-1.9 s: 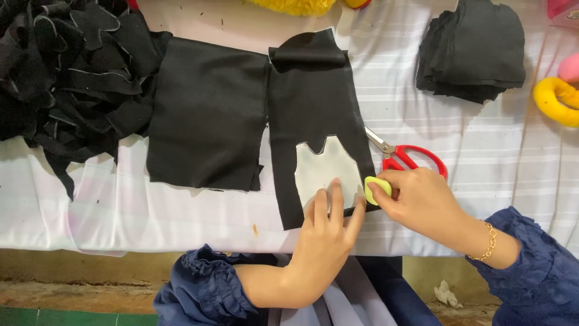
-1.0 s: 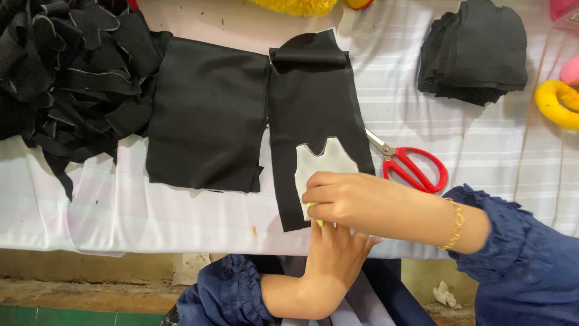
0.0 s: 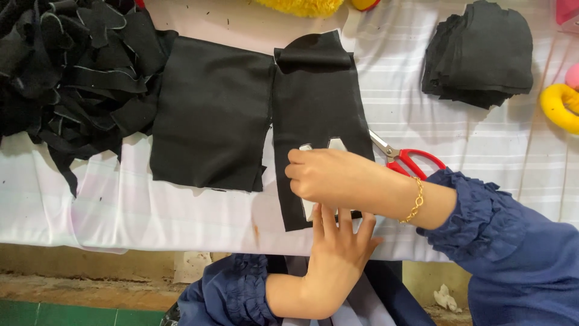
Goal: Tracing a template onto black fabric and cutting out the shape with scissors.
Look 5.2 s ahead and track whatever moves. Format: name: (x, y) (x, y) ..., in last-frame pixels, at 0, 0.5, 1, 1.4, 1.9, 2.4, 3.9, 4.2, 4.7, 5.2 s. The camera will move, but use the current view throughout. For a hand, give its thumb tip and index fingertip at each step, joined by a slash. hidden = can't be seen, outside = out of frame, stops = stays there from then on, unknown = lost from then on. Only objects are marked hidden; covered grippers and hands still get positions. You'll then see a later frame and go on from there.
yellow-green tailor's chalk: (299, 197) (292, 178) (295, 166) (298, 156) (302, 144) hidden hidden (346, 105) (343, 109) (352, 92)
white vest-shaped template: (333, 149) (333, 149) (333, 149) (333, 149) (333, 149) (333, 149) (351, 118) (388, 56) (391, 66) (391, 66)
long black fabric piece: (321, 127) (321, 127) (321, 127) (321, 127) (321, 127) (321, 127) (321, 127) (331, 125) (328, 129) (338, 128)
left hand: (380, 236)/(362, 205) (378, 229)/(351, 187) (377, 227)/(344, 198) (378, 228)/(346, 188) (376, 228)/(348, 187) (375, 227)/(347, 188) (338, 212)/(324, 186) (306, 192)/(275, 201) (305, 175)/(276, 186) (318, 169)/(303, 178)
right hand: (317, 173)/(325, 192) (333, 152)/(321, 174) (322, 157)/(322, 180) (314, 146)/(320, 168) (322, 137)/(323, 160) (317, 140)/(322, 164) (378, 89)/(393, 80) (391, 82)/(407, 62) (334, 124)/(334, 101) (354, 97)/(346, 77)

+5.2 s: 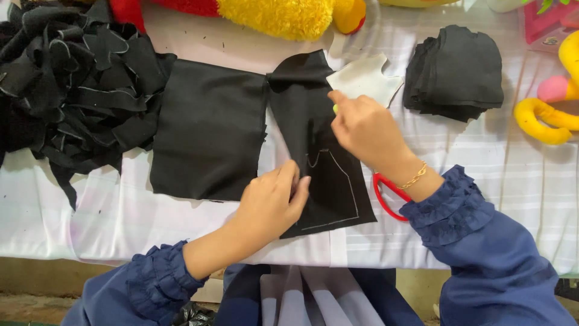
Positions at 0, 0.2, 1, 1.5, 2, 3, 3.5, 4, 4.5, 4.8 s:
yellow-green tailor's chalk: (337, 109) (361, 96) (374, 92) stops
long black fabric piece: (317, 142) (322, 139) (324, 135) (320, 118) (318, 118) (314, 113) (323, 117) (326, 115) (323, 112) (311, 108)
red-handled scissors: (381, 179) (381, 179) (408, 173) (373, 156) (354, 161) (358, 179) (365, 179) (368, 177) (370, 175) (355, 190)
left hand: (307, 180)/(293, 190) (329, 198)/(315, 148) (348, 176)/(354, 165) (314, 117)/(338, 109) (313, 119)/(319, 82) (332, 135)/(315, 85) (336, 148)/(318, 92) (345, 155)/(300, 88) (339, 150)/(296, 86) (322, 133)/(279, 71)
right hand: (340, 113)/(332, 95) (370, 86)/(371, 56) (407, 193)/(411, 179) (361, 158)/(353, 157) (352, 155)/(343, 157) (382, 194)/(331, 179) (377, 194)/(338, 177) (380, 185)/(344, 178) (365, 179)/(349, 179) (377, 200)/(324, 197)

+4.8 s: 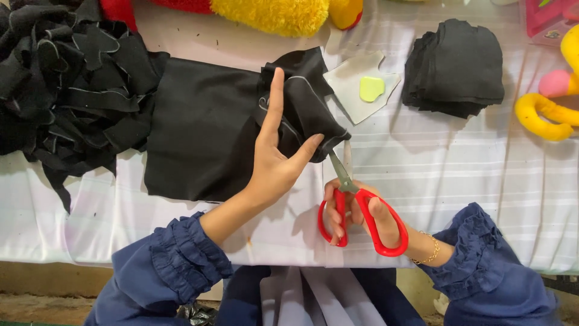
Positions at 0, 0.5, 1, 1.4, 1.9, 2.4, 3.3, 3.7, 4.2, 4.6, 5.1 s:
long black fabric piece: (304, 107) (304, 111) (302, 110) (305, 111) (307, 118) (311, 118) (312, 112) (316, 119) (315, 119) (316, 118) (320, 122)
red-handled scissors: (350, 191) (358, 184) (356, 186) (357, 187) (357, 186) (358, 185) (360, 188) (362, 187) (364, 186) stops
left hand: (317, 132)/(272, 69) (334, 145)/(330, 115) (329, 141)/(327, 111) (334, 149)/(326, 101) (330, 146)/(316, 90) (331, 148)/(315, 89) (340, 165)/(330, 102) (344, 173)/(340, 113) (343, 173)/(337, 111) (343, 172)/(336, 110) (349, 183)/(345, 119)
right hand: (374, 199)/(322, 197) (372, 205)/(332, 188) (359, 207)/(331, 196) (358, 200)/(336, 197) (356, 191)/(337, 196) (356, 186)/(339, 196) (371, 209)/(334, 198) (370, 196)/(344, 205) (365, 186)/(351, 206) (363, 194)/(351, 209) (366, 193)/(351, 207)

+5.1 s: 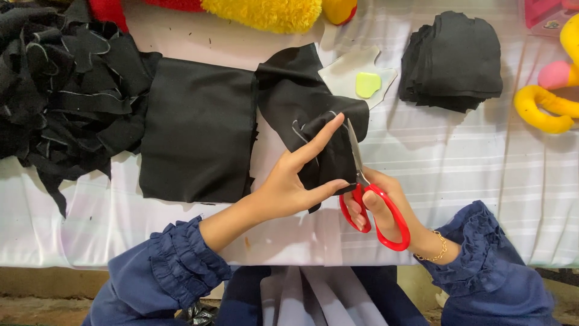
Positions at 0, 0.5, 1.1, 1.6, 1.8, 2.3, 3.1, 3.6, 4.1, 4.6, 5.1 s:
long black fabric piece: (314, 120) (313, 121) (302, 121) (305, 115) (305, 115) (309, 124) (308, 125) (312, 122) (311, 122) (310, 123) (306, 115)
left hand: (345, 182)/(339, 116) (346, 182)/(337, 116) (318, 140)/(310, 103) (330, 159)/(326, 107) (330, 160)/(326, 107) (328, 158)/(318, 98) (331, 160)/(312, 98) (341, 176)/(327, 109) (345, 179)/(328, 111) (346, 180)/(326, 113) (328, 157)/(329, 112)
right hand: (362, 192)/(348, 206) (358, 186)/(354, 207) (367, 206)/(337, 198) (359, 205)/(342, 203) (360, 200)/(345, 204) (358, 192)/(348, 200) (366, 198)/(341, 202) (368, 199)/(351, 215) (362, 186)/(354, 210) (360, 179)/(353, 205) (369, 207)/(355, 214)

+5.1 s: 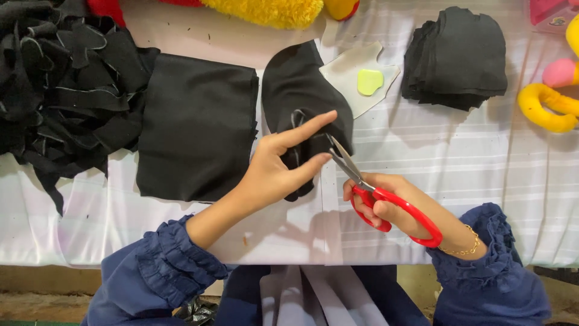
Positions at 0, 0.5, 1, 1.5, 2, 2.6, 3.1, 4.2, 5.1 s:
long black fabric piece: (308, 113) (312, 118) (311, 118) (311, 118) (310, 119) (309, 122) (312, 138) stops
red-handled scissors: (367, 189) (367, 188) (366, 188) (365, 187) (367, 188) (379, 194) (382, 208) (382, 208) (386, 200)
left hand: (329, 156)/(331, 110) (336, 167)/(332, 107) (336, 169)/(331, 107) (336, 170)/(330, 107) (337, 171)/(330, 107) (332, 167)/(342, 130) (332, 201)/(356, 167) (333, 203)/(355, 162) (330, 195)/(349, 139)
right hand: (371, 207)/(356, 214) (368, 203)/(344, 202) (364, 199)/(342, 200) (366, 205)/(342, 198) (359, 194)/(345, 200) (383, 213)/(360, 212) (388, 235)/(361, 222) (376, 225)/(370, 225) (376, 213)/(377, 222)

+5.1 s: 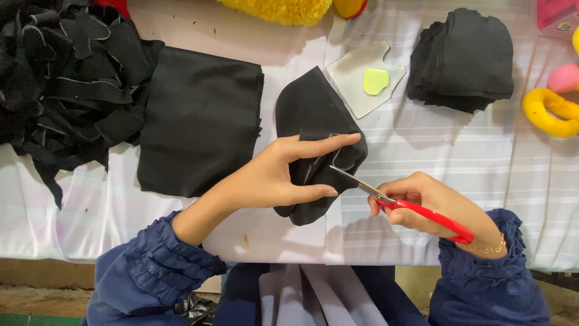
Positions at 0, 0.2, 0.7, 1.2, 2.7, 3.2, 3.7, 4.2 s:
red-handled scissors: (390, 201) (389, 201) (388, 197) (390, 198) (375, 195) (373, 191) (372, 189) (369, 188)
left hand: (336, 194)/(356, 139) (337, 192)/(357, 134) (338, 184)/(349, 125) (339, 189)/(352, 130) (343, 181)/(347, 122) (337, 167)/(334, 117) (335, 162)/(328, 120) (327, 154)/(321, 112)
right hand: (381, 214)/(380, 223) (380, 212)/(378, 221) (379, 205)/(377, 220) (385, 208)/(384, 221) (374, 207)/(354, 210) (365, 200)/(350, 205) (369, 193)/(353, 208) (365, 189)/(353, 208)

